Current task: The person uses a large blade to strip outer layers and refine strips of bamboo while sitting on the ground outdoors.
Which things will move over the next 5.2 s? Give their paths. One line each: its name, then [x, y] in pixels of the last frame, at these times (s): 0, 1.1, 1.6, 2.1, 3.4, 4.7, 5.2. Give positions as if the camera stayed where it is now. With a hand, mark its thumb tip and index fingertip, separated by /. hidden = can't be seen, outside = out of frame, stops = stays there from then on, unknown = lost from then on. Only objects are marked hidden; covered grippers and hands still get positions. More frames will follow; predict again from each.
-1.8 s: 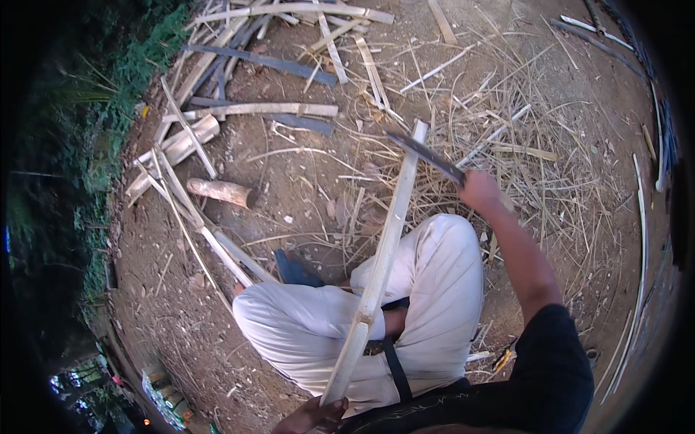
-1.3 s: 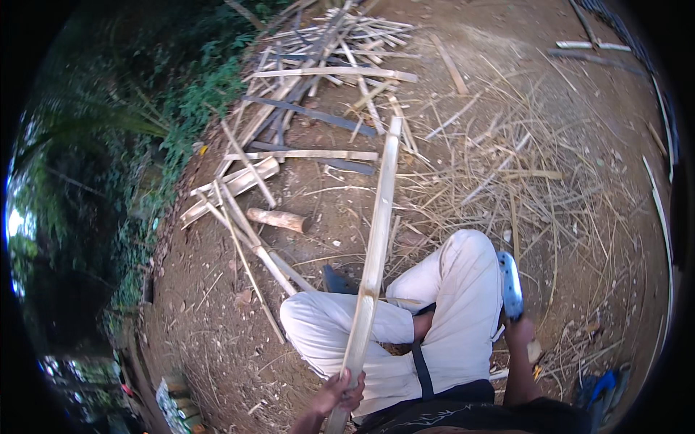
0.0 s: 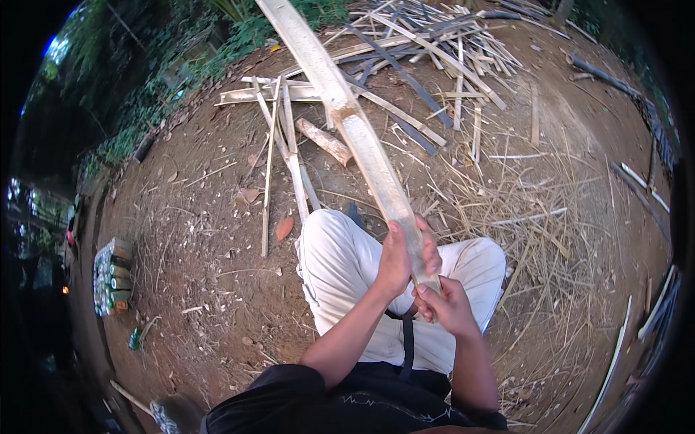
long bamboo strip with dark outer skin and pale inner side: [326, 78] [294, 165] [294, 183] [342, 262] [478, 242] [428, 272] [430, 270]
broad machete with holes in the blade and wooden handle: hidden hidden hidden hidden [473, 332] [458, 272] [491, 240]
left hand: [387, 220]/[422, 223] [258, 159]/[296, 141] [230, 185]/[261, 167] [236, 259]/[239, 214] [445, 291]/[431, 297] [349, 327]/[357, 355] [352, 328]/[359, 356]
right hand: [425, 287]/[417, 292] [455, 303]/[465, 296] [492, 281]/[499, 273] [530, 271]/[534, 258] [451, 355]/[468, 356] [486, 288]/[491, 280] [507, 273]/[508, 267]

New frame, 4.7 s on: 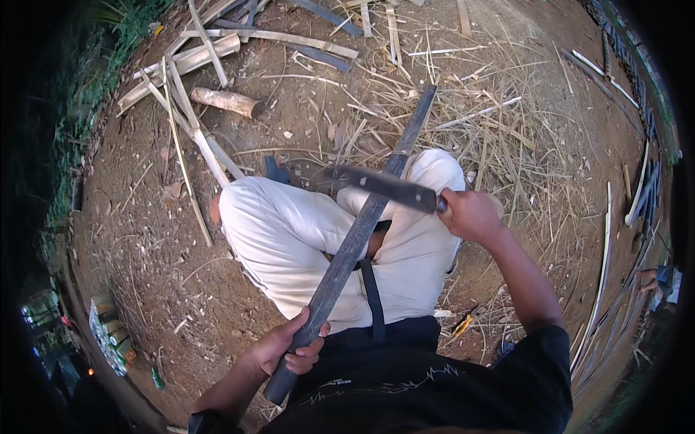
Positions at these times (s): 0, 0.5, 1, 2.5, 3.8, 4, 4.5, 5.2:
long bamboo strip with dark outer skin and pale inner side: [370, 214] [373, 210] [373, 213] [373, 211] [360, 227] [362, 229] [390, 232] [406, 259]
broad machete with holes in the blade and wooden handle: [410, 196] [439, 149] [419, 194] [431, 156] [411, 206] [412, 205] [399, 238] [459, 222]
left hand: [303, 307]/[323, 334] [307, 306]/[326, 334] [310, 306]/[330, 331] [303, 310]/[324, 331] [371, 235]/[354, 233] [374, 237]/[355, 236] [385, 263]/[367, 260] [391, 288]/[378, 284]
right hand: [449, 208]/[452, 196] [469, 183]/[469, 176] [463, 196]/[460, 186] [460, 189]/[463, 181] [436, 240]/[446, 204] [431, 235]/[441, 198] [437, 261]/[430, 223] [467, 257]/[477, 247]

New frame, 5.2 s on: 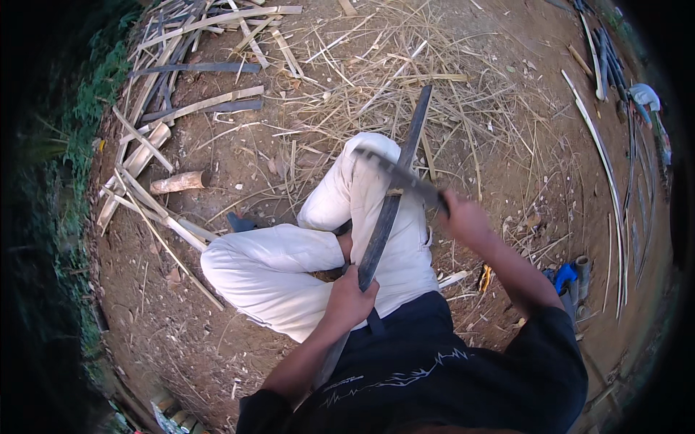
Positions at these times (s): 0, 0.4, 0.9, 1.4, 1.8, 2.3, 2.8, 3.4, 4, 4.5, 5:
long bamboo strip with dark outer skin and pale inner side: [377, 245] [377, 245] [370, 261] [370, 260] [364, 267] [362, 267] [364, 265] [366, 254] [371, 245] [367, 257] [375, 250]
broad machete with holes in the blade and wooden handle: [418, 187] [407, 219] [407, 226] [431, 178] [428, 182] [428, 160] [441, 127] [467, 132] [384, 271] [394, 229] [409, 185]
left hand: [374, 277]/[362, 279] [372, 288]/[360, 286] [362, 309]/[349, 304] [343, 337]/[330, 333] [343, 343]/[330, 337] [342, 341]/[338, 337] [343, 337]/[342, 333] [357, 328]/[336, 327] [358, 295]/[361, 303] [356, 298]/[358, 294] [360, 302]/[364, 300]
right hand: [443, 214]/[448, 201] [439, 226]/[434, 207] [436, 229]/[434, 213] [453, 195]/[454, 181] [450, 191]/[454, 179] [450, 180]/[451, 165] [454, 151]/[457, 139] [469, 157]/[474, 151] [417, 266]/[410, 252] [432, 235]/[424, 219] [441, 210]/[440, 199]

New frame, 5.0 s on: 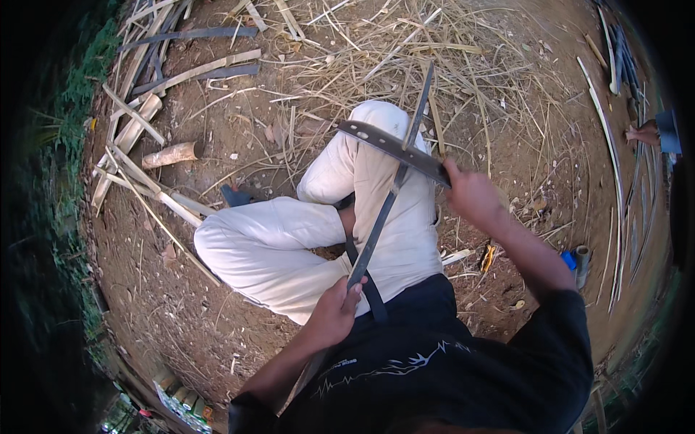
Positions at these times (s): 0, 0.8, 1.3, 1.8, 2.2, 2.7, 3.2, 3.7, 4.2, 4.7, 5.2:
long bamboo strip with dark outer skin and pale inner side: [377, 230] [368, 239] [366, 248] [351, 211] [208, 98] [55, 92] [148, 181] [313, 265] [354, 178] [371, 171] [367, 175]
broad machete with holes in the blade and wooden handle: [415, 161] [429, 127] [432, 127] [467, 138] [433, 163] [423, 208] [423, 208] [423, 208] [437, 168] [454, 184] [375, 253]
left hand: [360, 286]/[364, 282] [338, 311]/[342, 305] [335, 326]/[339, 318] [315, 317]/[329, 314] [220, 201]/[256, 194] [66, 139]/[107, 99] [143, 283]/[92, 287] [277, 332]/[264, 326] [361, 250]/[345, 250] [377, 241]/[356, 230] [363, 273]/[350, 264]
right hand: [447, 188]/[447, 177] [458, 149]/[457, 136] [465, 137]/[460, 121] [468, 162]/[475, 158] [430, 188]/[444, 174] [350, 145]/[352, 117] [340, 171]/[354, 147] [431, 163]/[415, 147] [434, 204]/[450, 187] [450, 198]/[456, 202] [414, 257]/[414, 239]

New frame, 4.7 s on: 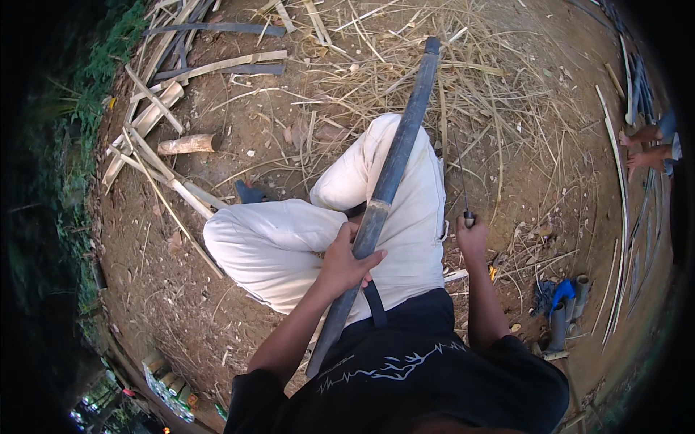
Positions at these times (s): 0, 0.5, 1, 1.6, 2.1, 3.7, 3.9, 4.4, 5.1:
long bamboo strip with dark outer skin and pale inner side: [388, 182] [384, 186] [396, 209] [390, 221] [380, 233] [380, 248] [382, 250] [377, 249] [377, 260]
broad machete with holes in the blade and wooden handle: [466, 204] [383, 263] [385, 255] [451, 167] [438, 177] [428, 200] [466, 142] [438, 159] [477, 109]
left hand: [385, 252]/[366, 238] [368, 281]/[356, 270] [366, 300]/[349, 307] [351, 318]/[336, 321] [333, 340]/[321, 336] [331, 354]/[319, 346] [327, 359]/[315, 350] [334, 357]/[323, 344] [326, 366]/[316, 350]
right hand: [460, 217]/[466, 222] [419, 271]/[421, 253] [435, 246]/[438, 238] [468, 203]/[473, 193] [463, 196]/[468, 187] [458, 223]/[462, 218] [480, 176]/[487, 174] [465, 188]/[474, 183] [484, 141]/[492, 141]

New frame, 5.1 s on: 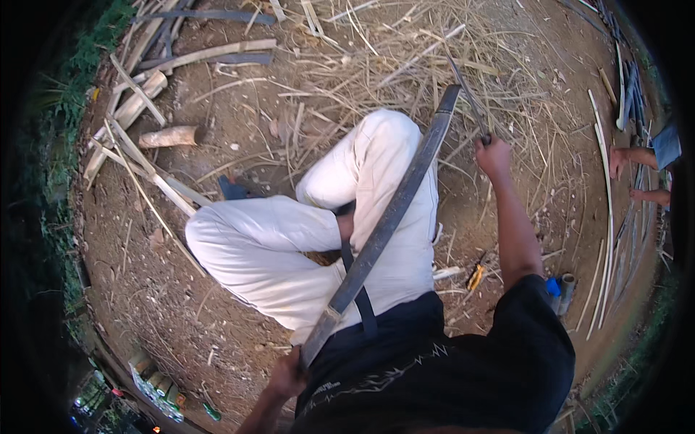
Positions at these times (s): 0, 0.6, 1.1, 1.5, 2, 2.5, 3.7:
long bamboo strip with dark outer skin and pale inner side: [365, 260] [379, 223] [390, 229] [382, 237] [373, 239] [360, 248] [345, 230]
broad machete with holes in the blade and wooden handle: [474, 109] [393, 243] [409, 223] [440, 174] [437, 171] [437, 167] [473, 126]
left hand: [315, 368]/[304, 352] [342, 315]/[340, 306] [344, 314]/[344, 307] [327, 331]/[324, 320] [309, 343]/[309, 340] [300, 340]/[306, 356] [271, 316]/[272, 333]
right hand: [477, 141]/[484, 141] [426, 265]/[431, 249] [441, 252]/[449, 241] [465, 205]/[474, 196] [468, 184]/[473, 171] [465, 179]/[470, 175] [488, 137]/[482, 153]

